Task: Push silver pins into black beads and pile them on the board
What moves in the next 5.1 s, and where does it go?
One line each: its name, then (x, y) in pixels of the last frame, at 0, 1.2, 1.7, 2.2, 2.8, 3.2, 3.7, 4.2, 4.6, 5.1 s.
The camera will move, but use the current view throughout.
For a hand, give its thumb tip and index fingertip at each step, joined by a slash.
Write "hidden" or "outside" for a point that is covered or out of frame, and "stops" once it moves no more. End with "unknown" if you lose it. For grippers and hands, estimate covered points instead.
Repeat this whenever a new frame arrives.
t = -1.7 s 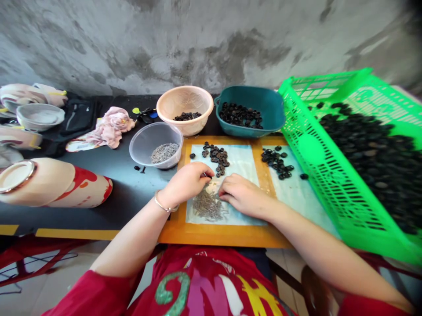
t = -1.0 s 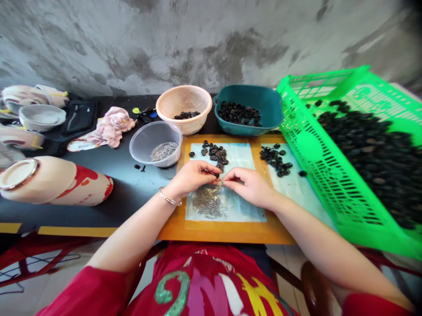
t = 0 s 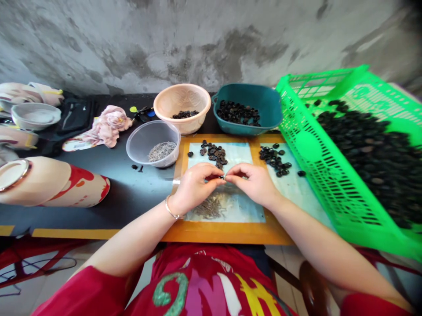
black bead: hidden (264, 155) (231, 171) (229, 175) (229, 177) (229, 176) (228, 179) stops
left hand: (224, 181)/(225, 177) (225, 177)/(222, 170) (225, 176)/(221, 169) (227, 179)/(224, 173) (228, 180)/(225, 173) (228, 176)/(226, 174) (229, 178)/(227, 176) (231, 181)/(226, 184) (230, 180)/(227, 184) (230, 178)/(230, 184)
right hand: (226, 178)/(227, 178) (262, 162)/(263, 159) (230, 176)/(230, 166) (228, 179)/(227, 173) (228, 180)/(227, 176) (226, 181)/(228, 175) (228, 182)/(228, 176) (227, 187)/(220, 176) stops

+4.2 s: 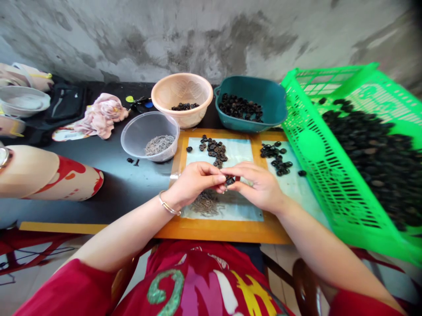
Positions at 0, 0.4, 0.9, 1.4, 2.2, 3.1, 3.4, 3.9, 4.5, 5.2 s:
small black disc piece: hidden hidden hidden hidden hidden (205, 169) (205, 166) (217, 167) (218, 168) (221, 171)
silver pin: hidden hidden hidden hidden hidden hidden hidden (221, 187) (222, 169) (225, 169)
left hand: (232, 179)/(226, 182) (231, 178)/(227, 182) (231, 175)/(230, 182) (236, 191)/(234, 170) (233, 180)/(231, 179) (211, 172)/(211, 167) (206, 168)/(213, 167) (218, 169)/(218, 164) (220, 173)/(221, 169) (221, 171)/(223, 168)
right hand: (227, 185)/(220, 173) (228, 186)/(221, 173) (228, 183)/(223, 171) (228, 181)/(225, 174) (231, 182)/(229, 171) (378, 126)/(310, 125) (215, 196)/(213, 196) (226, 191)/(224, 191) (230, 172)/(222, 170) (229, 172)/(227, 169)

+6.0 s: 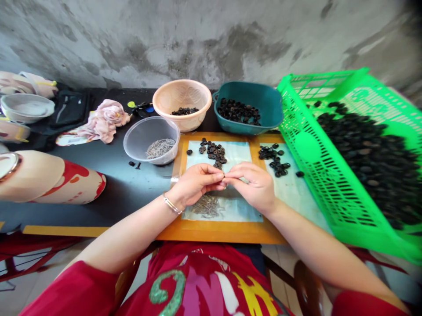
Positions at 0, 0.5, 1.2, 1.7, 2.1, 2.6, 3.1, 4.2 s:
black bead: hidden hidden (263, 153) (239, 165) (230, 173) (230, 176) (232, 177) (228, 180)
left hand: (227, 176)/(223, 176) (228, 177)/(222, 176) (223, 172)/(220, 166) (226, 173)/(222, 166) (227, 175)/(222, 169) (228, 179)/(224, 172) (228, 181)/(224, 173) (228, 178)/(225, 176)
right hand: (225, 178)/(224, 179) (226, 178)/(227, 181) (256, 157)/(261, 151) (238, 169)/(238, 160) (228, 178)/(228, 171) (228, 180)/(227, 174) (230, 182)/(231, 175) (227, 185)/(228, 177)

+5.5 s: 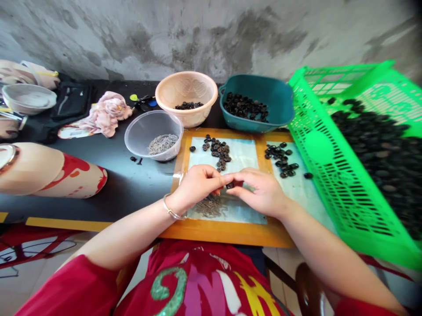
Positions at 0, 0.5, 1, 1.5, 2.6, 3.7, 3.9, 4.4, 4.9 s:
left hand: (236, 179)/(222, 188) (243, 198)/(242, 173) (243, 194)/(243, 179) (212, 155)/(214, 151) (223, 173)/(222, 168) (229, 173)/(226, 169) (231, 173)/(227, 168) (232, 168)/(226, 162) (234, 172)/(227, 168)
right hand: (228, 188)/(224, 182) (234, 188)/(232, 183) (234, 189)/(231, 185) (404, 131)/(339, 124) (234, 164)/(232, 166) (229, 167)/(232, 171) (230, 165)/(233, 170) (230, 162)/(233, 169) (231, 166)/(234, 171)

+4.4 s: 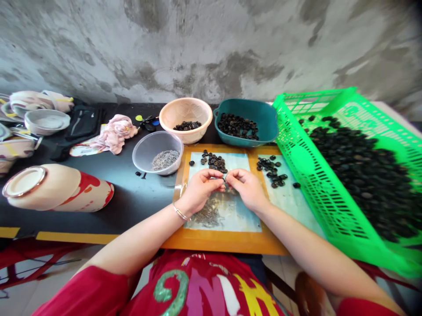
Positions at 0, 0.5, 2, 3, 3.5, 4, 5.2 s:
black bead: hidden hidden (230, 180) (228, 183) (227, 183) (227, 184) (228, 192)
left hand: (226, 181)/(221, 176) (228, 184)/(222, 181) (225, 183)/(222, 178) (226, 185)/(224, 182) (227, 182)/(223, 182) (228, 181)/(224, 184) (227, 186)/(227, 191)
right hand: (225, 176)/(228, 181) (225, 179)/(229, 183) (229, 184)/(228, 176) (227, 185)/(227, 181) (227, 188)/(225, 182) (228, 187)/(225, 183) (227, 196)/(218, 181)

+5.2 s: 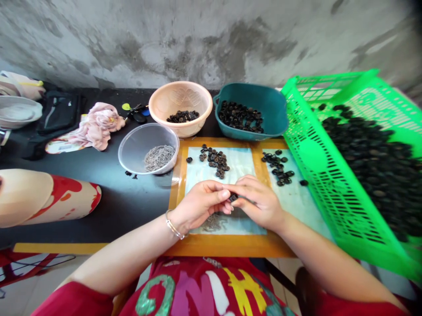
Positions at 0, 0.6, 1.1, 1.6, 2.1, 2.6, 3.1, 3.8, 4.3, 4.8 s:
left hand: (232, 192)/(231, 195) (233, 194)/(230, 200) (235, 193)/(233, 204) (241, 208)/(239, 189) (241, 207)/(238, 186) (205, 167)/(207, 160) (202, 175)/(208, 174) (205, 177)/(209, 175) (206, 177)/(211, 173) (212, 179)/(215, 174)
right hand: (232, 203)/(222, 186) (233, 205)/(222, 187) (231, 202)/(226, 190) (232, 203)/(228, 197) (233, 201)/(226, 194) (374, 143)/(313, 138) (209, 194)/(210, 193) (230, 191)/(230, 190) (214, 198)/(212, 199) (220, 195)/(223, 197)

